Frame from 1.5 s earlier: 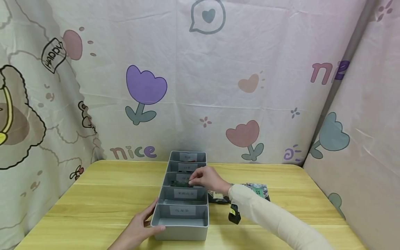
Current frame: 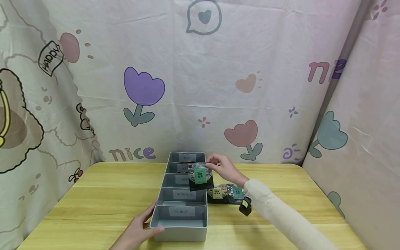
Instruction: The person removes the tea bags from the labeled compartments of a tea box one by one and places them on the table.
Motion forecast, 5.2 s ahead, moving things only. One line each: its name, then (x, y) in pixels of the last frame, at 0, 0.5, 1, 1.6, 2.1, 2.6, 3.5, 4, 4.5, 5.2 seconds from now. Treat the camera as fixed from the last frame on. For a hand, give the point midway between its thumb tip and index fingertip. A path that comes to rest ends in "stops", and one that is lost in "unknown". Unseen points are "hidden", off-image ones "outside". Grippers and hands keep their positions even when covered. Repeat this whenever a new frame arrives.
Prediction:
green-label tea bag: (200, 176) (212, 178) (229, 176) (251, 181) (265, 186) (275, 190) (279, 195) stops
right hand: (202, 166) (214, 168) (230, 166) (253, 173) (268, 179) (278, 184) (284, 189) (284, 187) (281, 182) (249, 181)

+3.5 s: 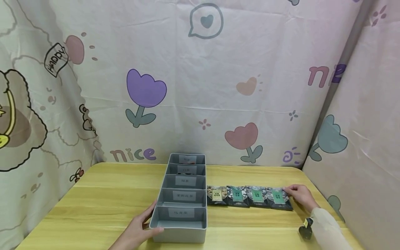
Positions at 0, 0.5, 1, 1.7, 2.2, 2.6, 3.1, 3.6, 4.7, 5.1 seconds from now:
right hand: (284, 192) (284, 190) (281, 185) (249, 183) (225, 178) (206, 173) (196, 172) (191, 175) stops

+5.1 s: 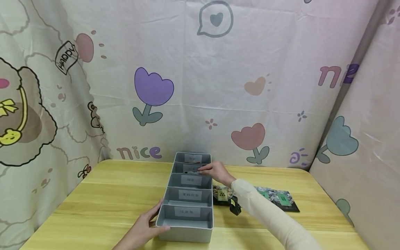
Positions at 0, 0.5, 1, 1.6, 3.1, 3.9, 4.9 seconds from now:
white-label tea bag: (193, 172) (195, 170) (199, 167) (204, 166) (214, 190) (219, 197) (228, 207)
right hand: (195, 173) (198, 169) (202, 161) (208, 156) (218, 178) (223, 186) (230, 196)

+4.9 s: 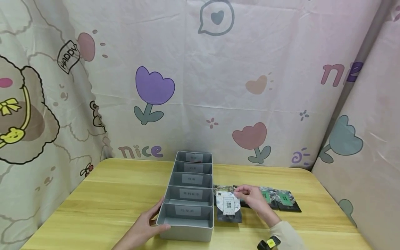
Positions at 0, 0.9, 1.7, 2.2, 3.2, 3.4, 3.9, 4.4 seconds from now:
white-label tea bag: (229, 206) (225, 218) stops
right hand: (231, 195) (227, 208) (228, 204) (230, 202) (223, 180) (219, 177) (209, 170) (192, 169)

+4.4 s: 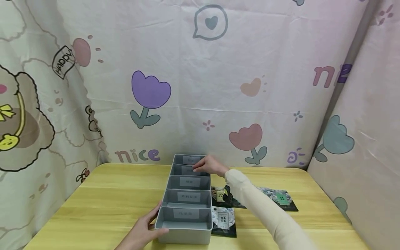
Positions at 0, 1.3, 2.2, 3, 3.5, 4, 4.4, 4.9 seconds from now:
white-label tea bag: hidden hidden (188, 176) (192, 171) (195, 167) (200, 175) (205, 182) (218, 192)
right hand: (189, 172) (187, 178) (188, 178) (191, 169) (195, 161) (199, 166) (204, 172) (214, 181)

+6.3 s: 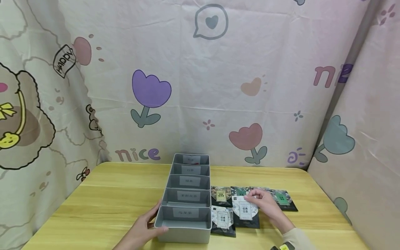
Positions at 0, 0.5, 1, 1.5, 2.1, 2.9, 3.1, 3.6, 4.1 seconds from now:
white-label tea bag: (246, 212) (251, 221) (249, 221) (247, 226) stops
right hand: (243, 200) (247, 209) (246, 209) (246, 208) (245, 205) (240, 202) (235, 197) (217, 178) (205, 168)

